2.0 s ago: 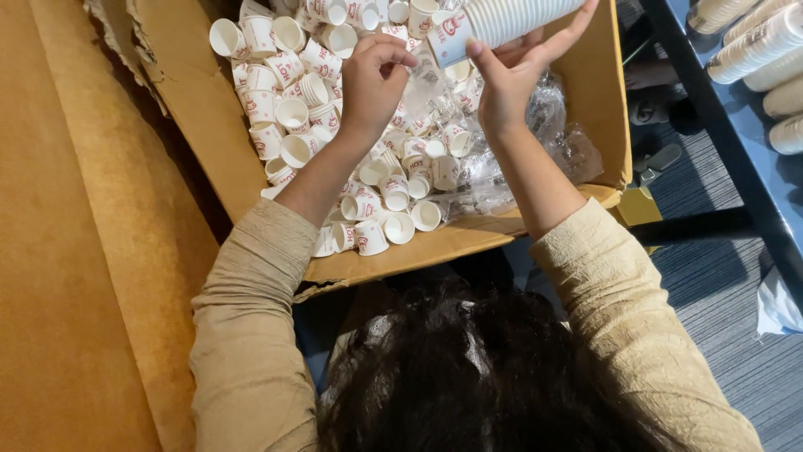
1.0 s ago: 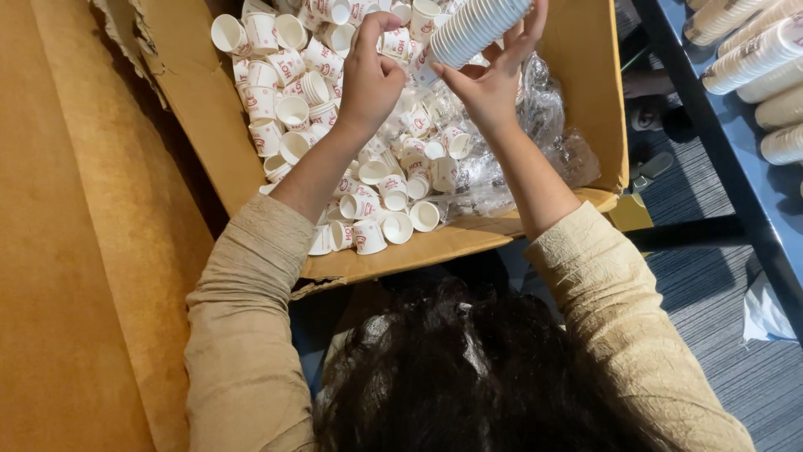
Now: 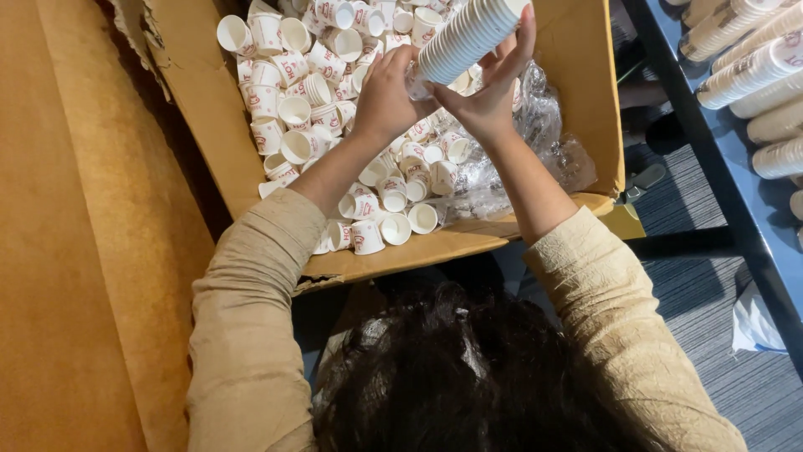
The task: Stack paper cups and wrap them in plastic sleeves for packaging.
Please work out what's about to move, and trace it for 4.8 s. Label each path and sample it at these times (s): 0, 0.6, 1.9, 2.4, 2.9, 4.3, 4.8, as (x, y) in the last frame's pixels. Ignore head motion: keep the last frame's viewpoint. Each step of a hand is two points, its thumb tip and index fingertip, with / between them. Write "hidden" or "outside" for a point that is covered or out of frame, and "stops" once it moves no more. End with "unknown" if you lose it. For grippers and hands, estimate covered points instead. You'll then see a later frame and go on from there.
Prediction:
tall stack of white paper cups: (464, 40) (422, 51) (389, 47) (370, 45) (361, 49) (473, 46) (475, 37)
clear plastic sleeve: (417, 90) hidden hidden hidden hidden (417, 97) (387, 136)
left hand: (440, 104)/(420, 53) (442, 80)/(413, 38) (394, 42)/outside (384, 36)/outside (347, 19)/(306, 2) (416, 67)/(402, 70) (420, 72)/(415, 59)
right hand: (431, 80)/(534, 18) (439, 75)/(443, 47) (405, 106)/(428, 40) (396, 107)/(424, 64) (391, 126)/(393, 85) (473, 48)/(540, 17) (446, 62)/(535, 0)

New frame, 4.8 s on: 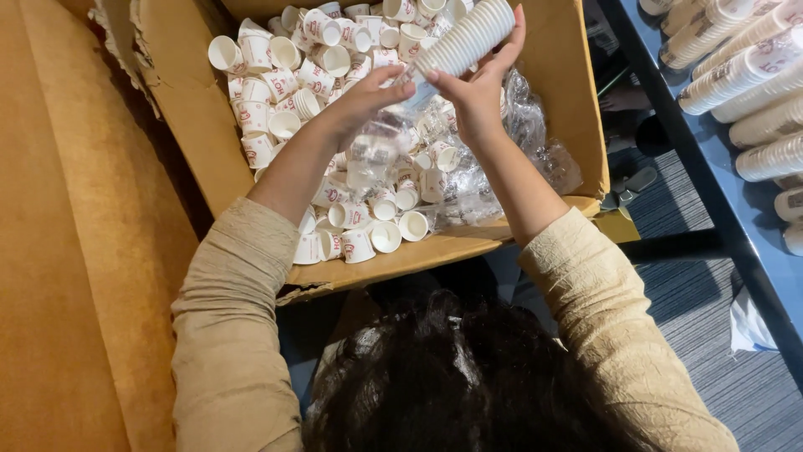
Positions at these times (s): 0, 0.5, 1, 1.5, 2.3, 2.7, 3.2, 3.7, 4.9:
tall stack of white paper cups: (462, 48) (436, 67) (434, 67) (415, 75) (416, 132) (381, 125) (380, 126) (422, 134) (409, 133)
clear plastic sleeve: (379, 144) (388, 152) (399, 123) (409, 90) (415, 126) (381, 125) (380, 126) (423, 123) (416, 118)
left hand: (410, 82)/(404, 70) (426, 125)/(424, 87) (428, 124)/(415, 54) (421, 106)/(418, 34) (404, 69)/(410, 44) (334, 74)/(335, 65) (344, 106)/(333, 85) (426, 120)/(441, 113) (405, 127)/(407, 120)
right hand: (435, 72)/(519, 13) (450, 64)/(475, 27) (437, 84)/(470, 49) (415, 97)/(423, 81) (419, 85)/(420, 54) (409, 128)/(408, 98) (414, 150)/(408, 117) (431, 106)/(423, 81) (462, 81)/(452, 68)

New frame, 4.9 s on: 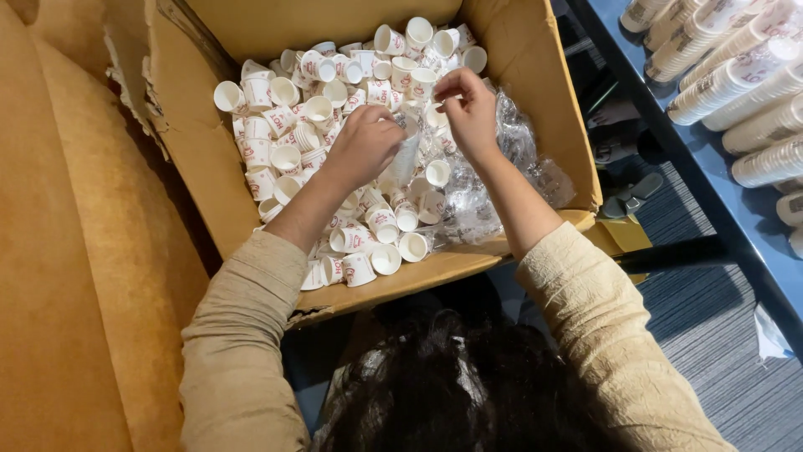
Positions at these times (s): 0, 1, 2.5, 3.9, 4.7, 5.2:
tall stack of white paper cups: (403, 153) (400, 154) (413, 161) (541, 88) outside outside
clear plastic sleeve: (408, 138) (399, 142) (411, 153) (542, 74) outside outside
left hand: (398, 148)/(399, 141) (400, 147)/(399, 134) (394, 151)/(396, 146) (551, 47)/outside outside outside
right hand: (449, 100)/(438, 89) (409, 112)/(412, 106) (414, 151)/(407, 135) (516, 154)/(542, 92) outside outside

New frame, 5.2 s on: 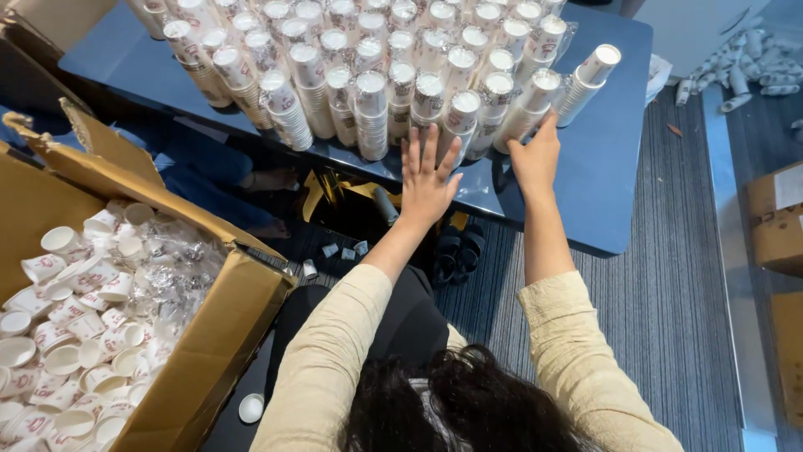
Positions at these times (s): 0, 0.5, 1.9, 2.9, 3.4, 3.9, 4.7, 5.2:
short stack of white paper cups: hidden hidden hidden hidden hidden (151, 363) (138, 364) (132, 369)
white paper cup with red print: hidden hidden hidden hidden (189, 383) (124, 331) (129, 294) (140, 310)
white paper cup with red print: hidden hidden hidden hidden hidden hidden (129, 329) (147, 346)
left hand: (462, 175)/(461, 140) (453, 180)/(457, 146) (165, 400)/(165, 389) (164, 412)/(158, 385) (127, 381)/(128, 372) (110, 361)/(138, 350) (154, 373)/(124, 349) (157, 378)/(114, 346)
right hand: (508, 138)/(546, 101) (501, 137)/(544, 101) (198, 366)/(169, 355) (203, 390)/(203, 369) (200, 387)/(178, 374) (126, 345)/(116, 314) (124, 311)/(130, 282) (135, 304)/(129, 298)

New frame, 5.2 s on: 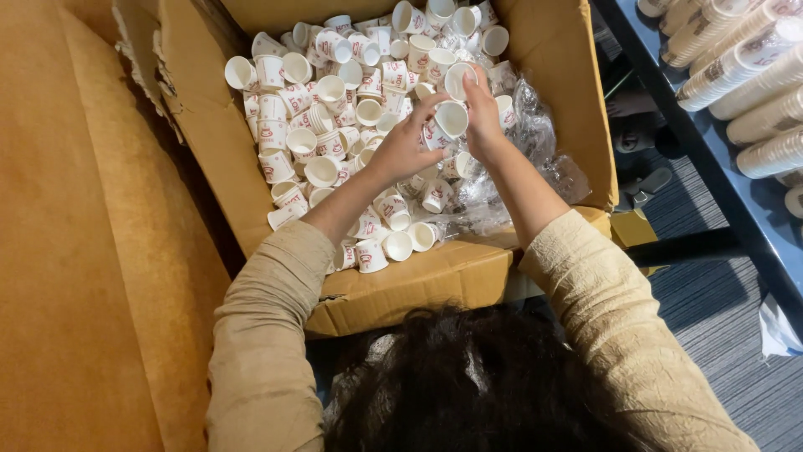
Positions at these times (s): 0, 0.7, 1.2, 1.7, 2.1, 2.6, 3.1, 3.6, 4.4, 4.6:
short stack of white paper cups: (438, 131) (419, 105) (421, 112) (430, 126) (420, 108) (413, 117) (403, 125) (397, 124) (397, 115) (407, 129)
white paper cup with red print: (462, 82) (459, 86) (464, 89) (455, 102) (464, 78) hidden hidden hidden hidden hidden
white paper cup with red print: hidden hidden hidden hidden hidden hidden hidden hidden (438, 123) (431, 140)
left hand: (446, 155)/(444, 98) (427, 126)/(419, 80) (432, 128)/(423, 96) (438, 144)/(441, 96) (429, 125)/(428, 92) (431, 132)/(420, 102) (409, 148)/(407, 108) (395, 140)/(399, 105) (393, 138)/(400, 75) (397, 153)/(421, 96)
right hand: (470, 73)/(461, 62) (477, 69)/(455, 74) (481, 68)/(474, 72) (458, 79)/(448, 78) (468, 76)/(469, 61) (465, 105)/(469, 97) (503, 108)/(494, 93) (443, 151)/(433, 144) (443, 119)/(436, 109) (442, 132)/(430, 123)

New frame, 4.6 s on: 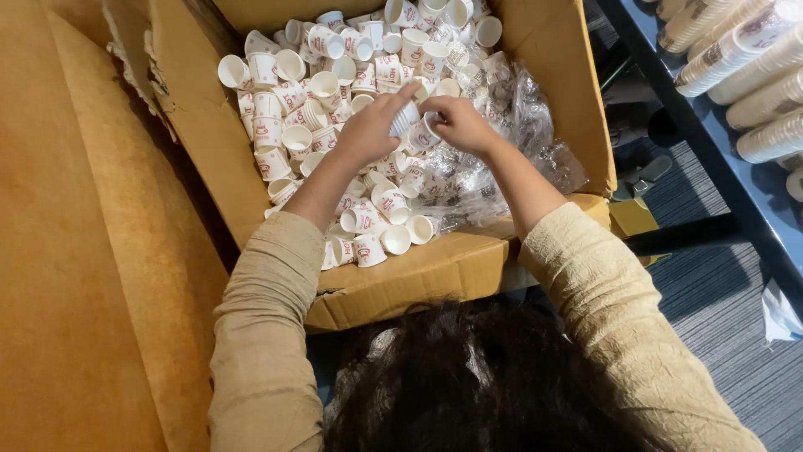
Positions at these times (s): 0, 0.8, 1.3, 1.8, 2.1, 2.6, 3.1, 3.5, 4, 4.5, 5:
short stack of white paper cups: (401, 118) (402, 113) (407, 122) (392, 115) (411, 108) (405, 107) (408, 115) (405, 108) (424, 116) (416, 145) (419, 140)
white paper cup with red print: hidden hidden hidden (447, 83) (447, 79) (448, 80) (425, 89) hidden hidden hidden hidden
left hand: (392, 143)/(415, 84) (393, 128)/(411, 95) (398, 137)/(419, 103) (381, 136)/(397, 97) (403, 138)/(413, 71) (406, 128)/(406, 74) (409, 139)/(413, 73) (406, 133)/(403, 73) (381, 154)/(392, 104) (377, 150)/(379, 142) (384, 150)/(393, 134)
right hand: (437, 121)/(424, 112) (414, 176)/(417, 162) (431, 206)/(424, 190) (449, 94)/(441, 93) (448, 92)/(432, 92) (442, 99)/(458, 77) (426, 94)/(426, 78) (404, 115)/(410, 96) (421, 145)/(424, 96) (423, 170)/(409, 125) (427, 167)/(412, 123)

